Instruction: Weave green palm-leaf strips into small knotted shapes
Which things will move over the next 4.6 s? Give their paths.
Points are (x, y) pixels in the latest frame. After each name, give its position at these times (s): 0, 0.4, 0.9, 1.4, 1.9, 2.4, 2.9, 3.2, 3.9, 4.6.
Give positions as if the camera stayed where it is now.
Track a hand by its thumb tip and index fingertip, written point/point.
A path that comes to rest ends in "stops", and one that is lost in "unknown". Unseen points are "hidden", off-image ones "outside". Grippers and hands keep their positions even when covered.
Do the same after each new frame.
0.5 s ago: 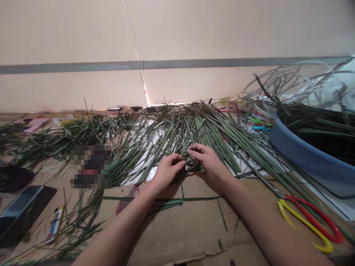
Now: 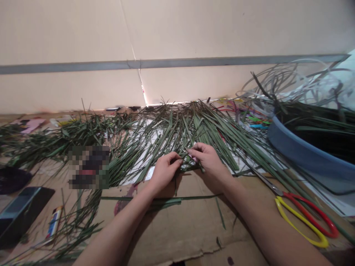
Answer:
small woven palm-leaf knot: (185, 160) (184, 159) (183, 162) (184, 161) (177, 151) (177, 153) (178, 154) (177, 159) (178, 160) (173, 155)
left hand: (182, 161)/(182, 165) (181, 160)/(179, 165) (181, 163)/(183, 166) (183, 161)/(184, 165) (165, 149)/(167, 149) (171, 155)/(170, 150) (170, 155)/(169, 150) (176, 159)/(175, 154) (176, 158)/(176, 151) (164, 145)/(166, 146)
right hand: (187, 150)/(192, 155) (190, 147)/(189, 151) (186, 160)/(183, 160) (189, 157)/(187, 158) (195, 143)/(197, 142) (190, 150)/(189, 149) (191, 149)/(187, 144) (183, 166)/(178, 157) (183, 162)/(179, 156) (194, 149)/(189, 147)

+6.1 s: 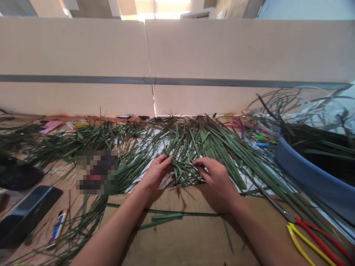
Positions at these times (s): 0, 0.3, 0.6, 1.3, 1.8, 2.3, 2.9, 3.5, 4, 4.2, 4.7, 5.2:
small woven palm-leaf knot: (182, 168) (181, 168) (180, 168) (182, 171) (189, 174) (190, 175) (190, 173) (189, 173) (190, 174) (188, 173) (191, 176) (188, 175)
left hand: (175, 158)/(173, 159) (173, 157)/(172, 156) (172, 156)/(170, 157) (182, 166)/(175, 160) (192, 175)/(190, 170) (192, 174)/(189, 170) (191, 171)/(191, 168) (193, 173)/(194, 167) (192, 175)/(195, 167) (192, 177)/(194, 167) (193, 172)/(192, 170) (190, 170)/(186, 166)
right hand: (198, 167)/(193, 168) (195, 167)/(191, 163) (192, 171)/(187, 168) (188, 171)/(186, 169) (190, 164)/(189, 165) (191, 162)/(193, 164) (193, 160)/(194, 164) (191, 165)/(188, 160) (190, 165)/(189, 163) (188, 166)/(187, 166) (193, 161)/(196, 165) (189, 166)/(190, 169)

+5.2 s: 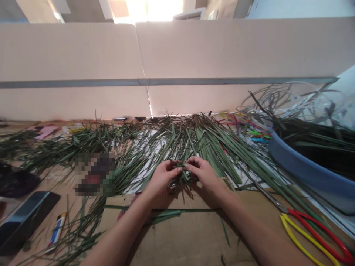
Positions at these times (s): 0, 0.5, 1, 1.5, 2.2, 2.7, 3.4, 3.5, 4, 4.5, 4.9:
small pink thread snips: hidden hidden hidden hidden (199, 167) (199, 167) (199, 167) (199, 167) (203, 156) hidden hidden
long green palm-leaf strip: hidden hidden hidden hidden (191, 141) (193, 134) (158, 145) (157, 150) (161, 156) (187, 154) (192, 148)
left hand: (185, 168)/(182, 164) (185, 174)/(183, 164) (183, 174)/(181, 165) (179, 170)/(177, 167) (173, 165)/(171, 161) (172, 160)/(170, 158) (162, 152)/(163, 161) (161, 153)/(161, 161) (164, 158)/(160, 165) (182, 170)/(176, 178) (186, 175)/(181, 182)

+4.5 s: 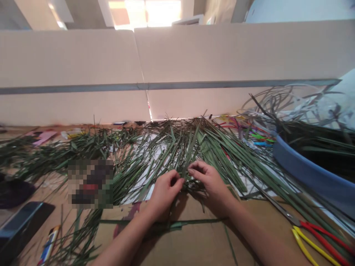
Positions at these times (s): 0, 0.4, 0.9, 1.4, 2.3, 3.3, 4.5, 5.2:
long green palm-leaf strip: (187, 161) (193, 155) (202, 151) (209, 151) (203, 154) (197, 153) (205, 156) (200, 163)
left hand: (183, 178)/(177, 186) (187, 184)/(181, 191) (187, 183)/(186, 185) (183, 181)/(183, 184) (188, 182)/(184, 186) (191, 186)/(190, 181) (192, 175)/(191, 177) (189, 181)/(183, 184)
right hand: (188, 170)/(189, 171) (188, 172)/(193, 176) (191, 174)/(191, 173) (184, 177)/(183, 176) (196, 162)/(197, 165) (193, 165)/(198, 168) (198, 163)/(199, 165) (205, 157)/(208, 160)

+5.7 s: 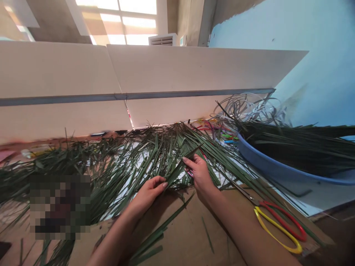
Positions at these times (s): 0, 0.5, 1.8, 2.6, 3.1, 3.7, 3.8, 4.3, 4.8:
small pink thread snips: (189, 174) (179, 171) hidden hidden hidden (204, 153) (201, 154) hidden hidden
long green palm-leaf strip: (177, 170) (156, 163) (166, 164) (171, 162) (168, 176) (170, 160) (158, 148) hidden hidden
left hand: (171, 183)/(168, 186) (155, 173)/(151, 177) (161, 178)/(158, 182) (165, 181)/(161, 185) (164, 186)/(166, 187) (139, 168)/(139, 172) (136, 163)/(137, 166) (153, 180)/(160, 177) (148, 179)/(153, 179)
right hand: (182, 159)/(185, 159) (179, 174)/(173, 171) (171, 171)/(173, 177) (170, 171)/(169, 177) (169, 176)/(170, 174) (194, 155)/(198, 156) (193, 154)/(194, 155) (186, 163)/(183, 155) (174, 175)/(174, 176)

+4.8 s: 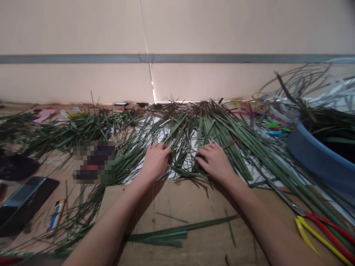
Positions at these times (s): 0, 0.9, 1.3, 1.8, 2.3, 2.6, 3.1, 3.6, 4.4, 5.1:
small woven palm-leaf knot: (187, 171) (187, 171) (187, 171) (187, 171) (187, 171) (187, 171) (178, 170) (178, 167) (186, 156) (183, 156)
left hand: (167, 155)/(172, 156) (172, 148)/(177, 146) (177, 149)/(179, 142) (182, 153)/(180, 159) (180, 151)/(179, 153) (182, 153)/(182, 155) (171, 164)/(173, 163) (174, 155)/(173, 156) (181, 158)/(183, 150) (175, 152)/(176, 150)
right hand: (196, 156)/(195, 158) (198, 149)/(198, 150) (196, 151)/(197, 151) (195, 151)/(194, 151) (202, 147)/(198, 143) (194, 154)/(193, 155) (187, 176)/(189, 178) (189, 172)/(188, 177) (193, 159)/(190, 164) (197, 155)/(195, 157)

